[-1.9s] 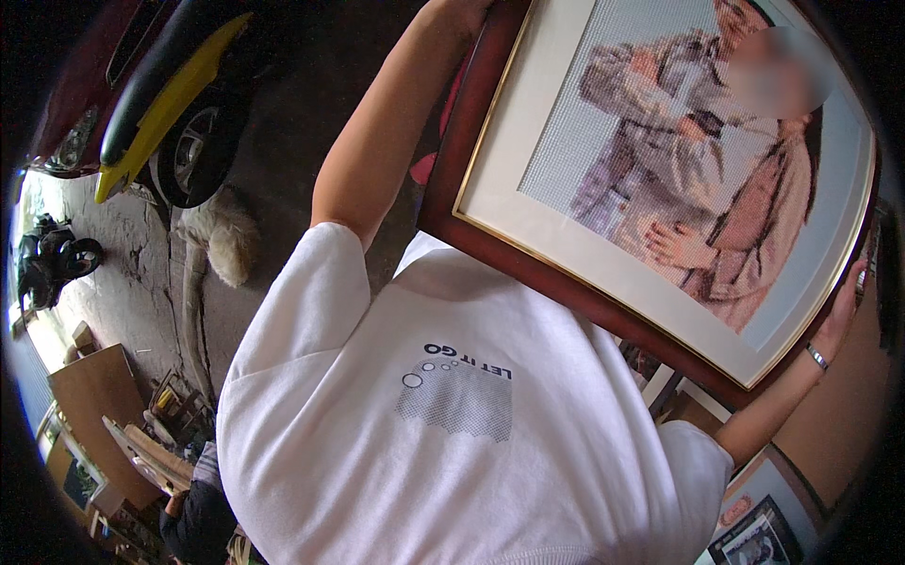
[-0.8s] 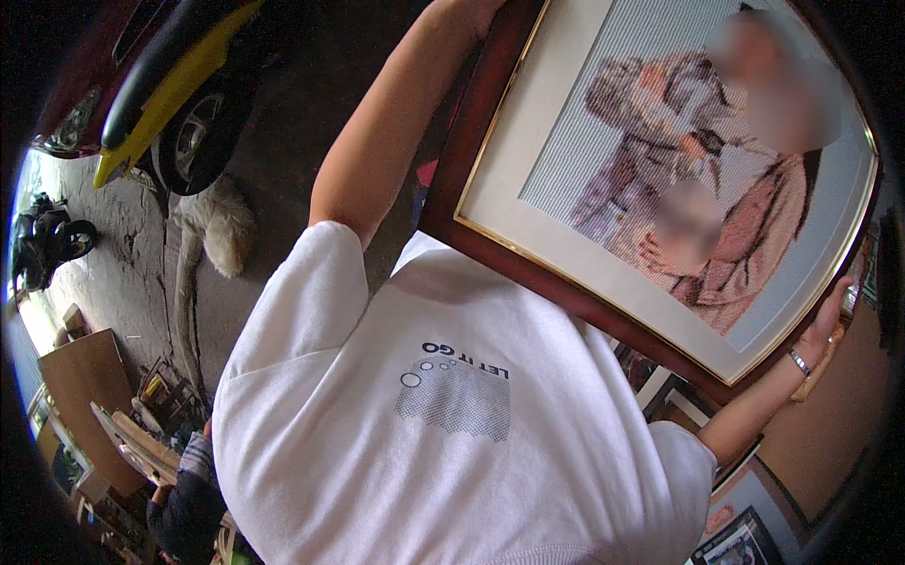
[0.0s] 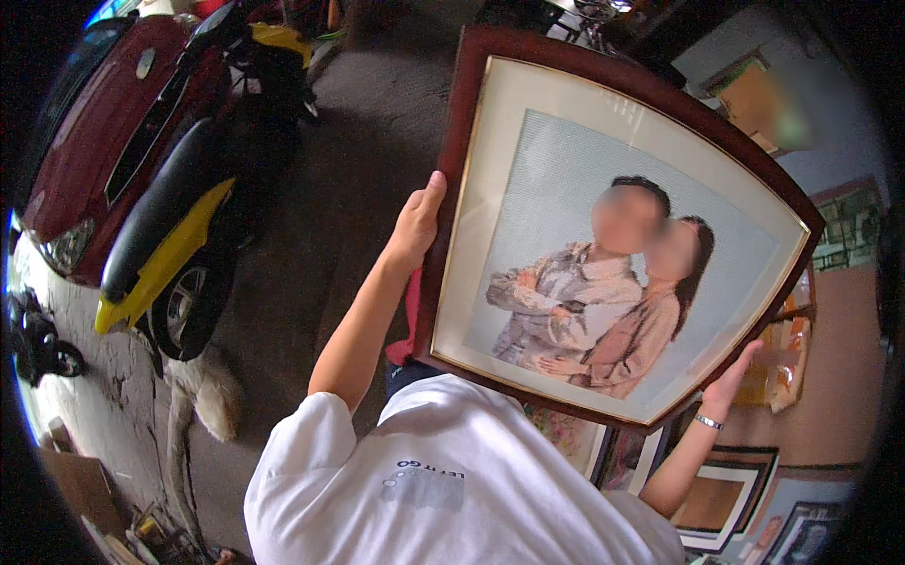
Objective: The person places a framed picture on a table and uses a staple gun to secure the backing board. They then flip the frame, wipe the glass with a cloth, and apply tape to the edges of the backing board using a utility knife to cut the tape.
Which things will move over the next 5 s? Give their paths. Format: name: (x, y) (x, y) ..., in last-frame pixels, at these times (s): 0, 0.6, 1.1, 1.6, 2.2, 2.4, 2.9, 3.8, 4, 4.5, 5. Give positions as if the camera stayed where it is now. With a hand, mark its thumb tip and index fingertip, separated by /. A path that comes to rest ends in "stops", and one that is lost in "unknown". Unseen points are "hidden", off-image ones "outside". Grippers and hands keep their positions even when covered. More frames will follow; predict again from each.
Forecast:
wooden framed portrait of a couple: (601, 266) (576, 318) (537, 294) (524, 300) (530, 283) stops
red staple gun: hidden (490, 136) (490, 136) (490, 136) (490, 136) (490, 136) (492, 104) (570, 281) (609, 285) (604, 253) (605, 255)
left hand: (431, 171)/(467, 197) (428, 202)/(467, 171) (451, 256)/(445, 242) (444, 285)/(422, 272) (449, 287)/(430, 269) (455, 286)/(432, 269) (467, 289)/(446, 270) (545, 273)/(544, 278) (581, 257)/(577, 237) (570, 242)/(577, 220) (574, 243)/(578, 223)
right hand: (761, 345)/(741, 326) (757, 352)/(744, 325) (630, 319)/(634, 320) (594, 305)/(600, 314) (551, 245)/(560, 249) (476, 145)/(488, 143) (490, 113)/(503, 120) (565, 303)/(562, 297) (602, 295)/(598, 293) (597, 257)/(595, 270) (598, 261)/(599, 273)

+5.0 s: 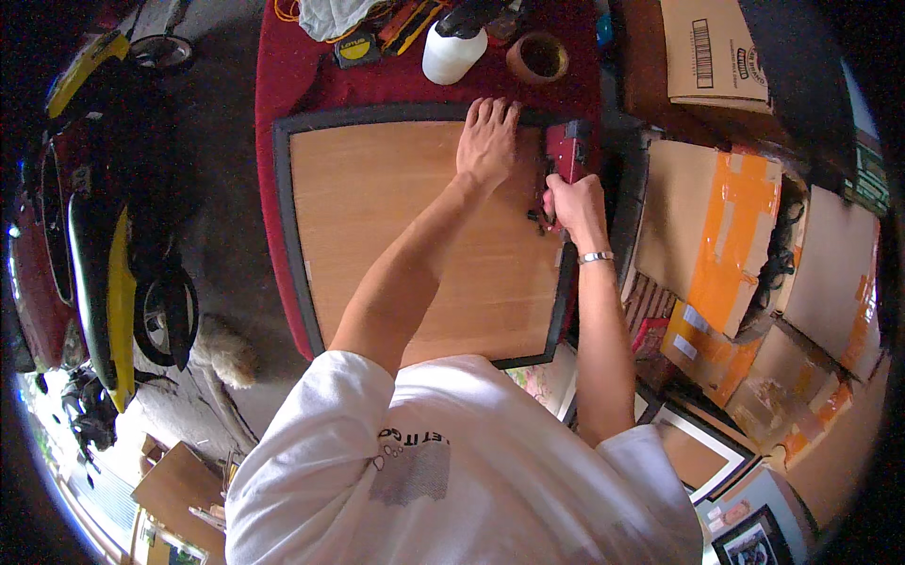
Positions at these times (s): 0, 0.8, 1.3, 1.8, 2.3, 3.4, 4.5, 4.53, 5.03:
red staple gun: (563, 167) (495, 156) (492, 191) (410, 152) (384, 208) (340, 136) (333, 229) (336, 233) (343, 287)
left hand: (509, 139)/(514, 103) (437, 134)/(430, 94) (441, 133)/(435, 98) (379, 119)/(376, 96) (349, 123)/(345, 92) (318, 222)/(299, 183) (328, 271)/(304, 234) (328, 274)/(304, 237) (343, 310)/(312, 284)
right hand: (551, 175)/(552, 197) (484, 163)/(488, 174) (477, 203)/(481, 201) (403, 161)/(404, 177) (373, 224)/(379, 229) (365, 149)/(371, 129) (369, 238)/(372, 218) (373, 246)/(372, 225) (371, 294)/(384, 283)

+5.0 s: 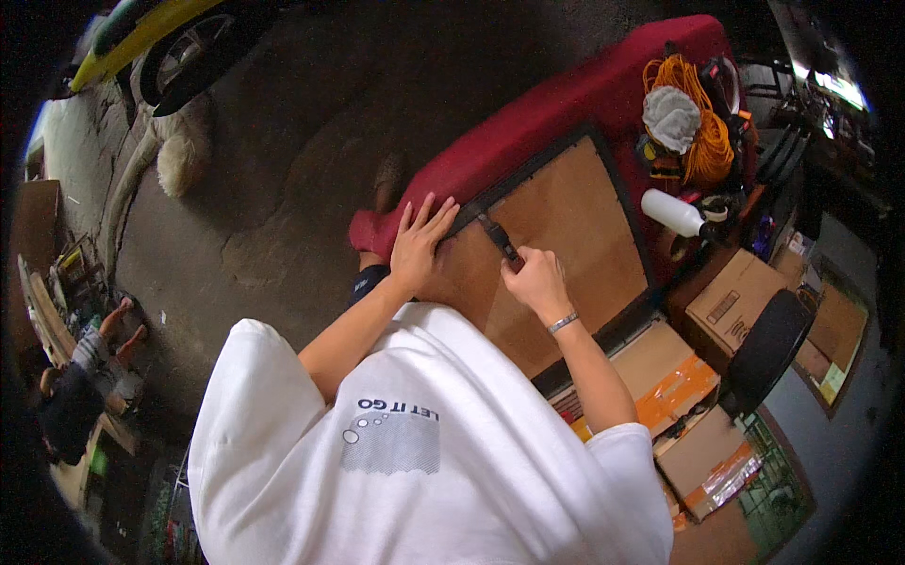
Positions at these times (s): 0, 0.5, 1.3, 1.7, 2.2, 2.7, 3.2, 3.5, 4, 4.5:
wooden framed portrait of a couple: (540, 258) (540, 258) (540, 258) (540, 258) (531, 254) (520, 252) (640, 232) (612, 278) (515, 270) (525, 265)
red staple gun: (501, 242) (461, 301) (585, 229) (635, 146) (644, 166) stops
left hand: (444, 244)/(457, 206) (401, 281)/(408, 243) (394, 269)/(398, 237) (371, 314)/(362, 297) (422, 323)/(414, 319) (445, 331)/(433, 343) (329, 202)/(311, 130) (709, 204)/(745, 170) (600, 228)/(611, 213) (591, 199)/(604, 186)
right hand: (509, 264)/(517, 265) (469, 323)/(474, 303) (579, 243)/(588, 238) (633, 151)/(649, 136) (631, 211)/(643, 208) (601, 220)/(628, 207) (684, 356)/(696, 332) (495, 361)/(489, 356) (431, 335)/(413, 326) (444, 346)/(429, 347)

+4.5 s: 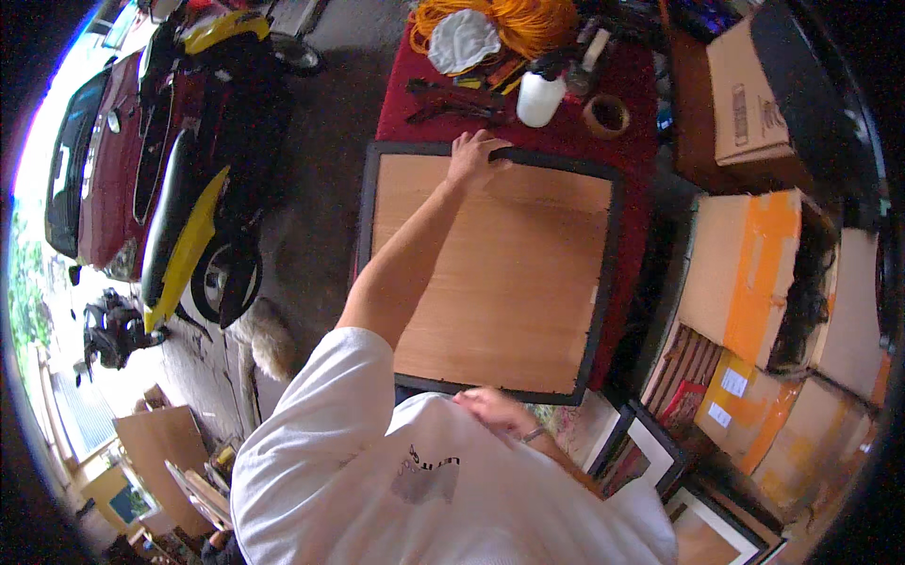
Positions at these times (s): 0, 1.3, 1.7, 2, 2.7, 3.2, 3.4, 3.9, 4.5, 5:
red staple gun: (455, 106) (602, 252) (600, 221) (580, 253) (536, 225) (490, 196) (488, 194) (426, 188) (449, 185) (431, 167)
left hand: (507, 165)/(507, 144) (563, 189)/(569, 169) (564, 188)/(568, 170) (551, 187)/(563, 166) (516, 181)/(526, 158) (464, 170)/(473, 151) (466, 170)/(474, 151) (412, 167)/(422, 142) (411, 212)/(389, 177) (410, 209)/(390, 172)
right hand: (459, 387)/(453, 394) (594, 254)/(593, 267) (595, 230)/(596, 247) (568, 257)/(564, 270) (526, 230)/(525, 240) (487, 197)/(488, 212) (483, 204)/(487, 217) (421, 191)/(422, 204) (458, 205)/(467, 204) (444, 179)/(462, 169)

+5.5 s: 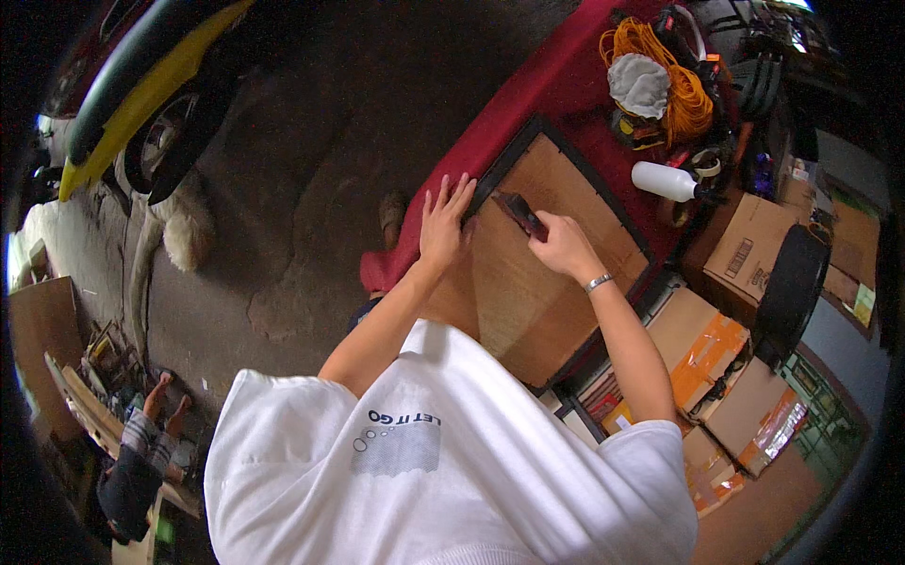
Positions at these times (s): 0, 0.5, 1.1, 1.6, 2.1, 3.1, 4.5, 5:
wooden framed portrait of a couple: (523, 257) (523, 257) (523, 257) (523, 257) (523, 257) (525, 255) (585, 250) (517, 253)
red staple gun: (522, 216) (519, 252) (480, 289) (423, 327) (567, 202) (606, 130) stops
left hand: (472, 221)/(472, 180) (446, 253)/(443, 214) (426, 283)/(422, 246) (397, 315)/(391, 285) (400, 315)/(389, 284) (396, 300)/(385, 269) (472, 177)/(451, 194) (458, 187)/(422, 176)
right hand: (532, 238)/(537, 224) (528, 274)/(530, 257) (488, 311)/(492, 292) (435, 345)/(442, 336) (571, 225)/(579, 213) (548, 358)/(557, 362) (638, 350)/(625, 340) (589, 306)/(580, 313)

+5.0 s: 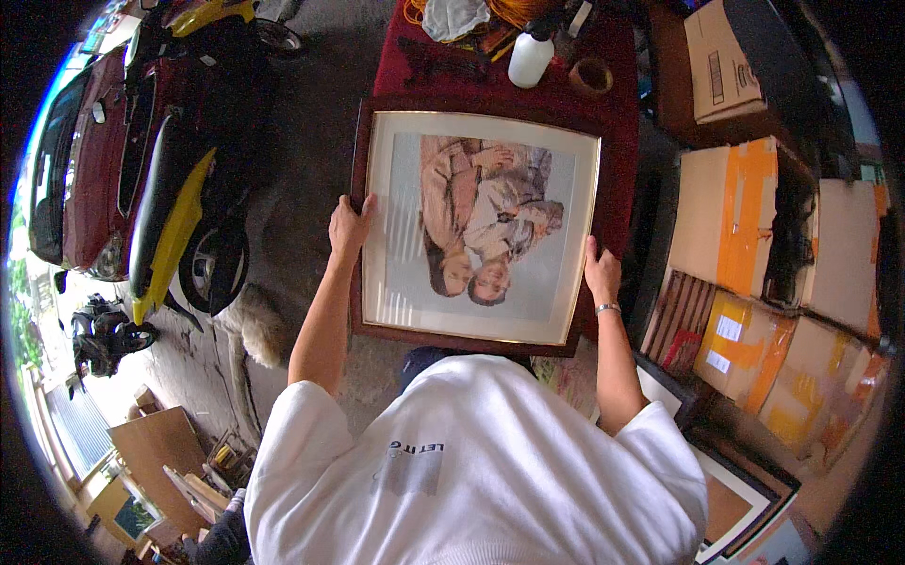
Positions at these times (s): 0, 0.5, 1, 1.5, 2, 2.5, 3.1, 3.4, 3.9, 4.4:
wooden framed portrait of a couple: (478, 223) (472, 217) (464, 215) (464, 215) (464, 211) (463, 219) (470, 223) (473, 223) (474, 219) (468, 215)
grey-white cloth: (455, 16) (455, 16) (476, 32) (446, 28) (431, 232) (382, 193) (564, 342) (567, 231) (553, 338) (551, 116)
left hand: (371, 195)/(350, 203) (355, 248)/(344, 245) (399, 385)/(411, 392) (382, 345)/(397, 342) (367, 328)/(363, 320) (368, 326)/(355, 314) stops
right hand: (588, 237)/(597, 253) (473, 57)/(477, 60) (473, 18)/(470, 12) (430, 49)/(444, 46) (423, 257)/(428, 215) (386, 214)/(379, 187) (554, 353)/(556, 332) (552, 240)/(583, 217) (543, 334)/(570, 318) (547, 126)/(561, 105)

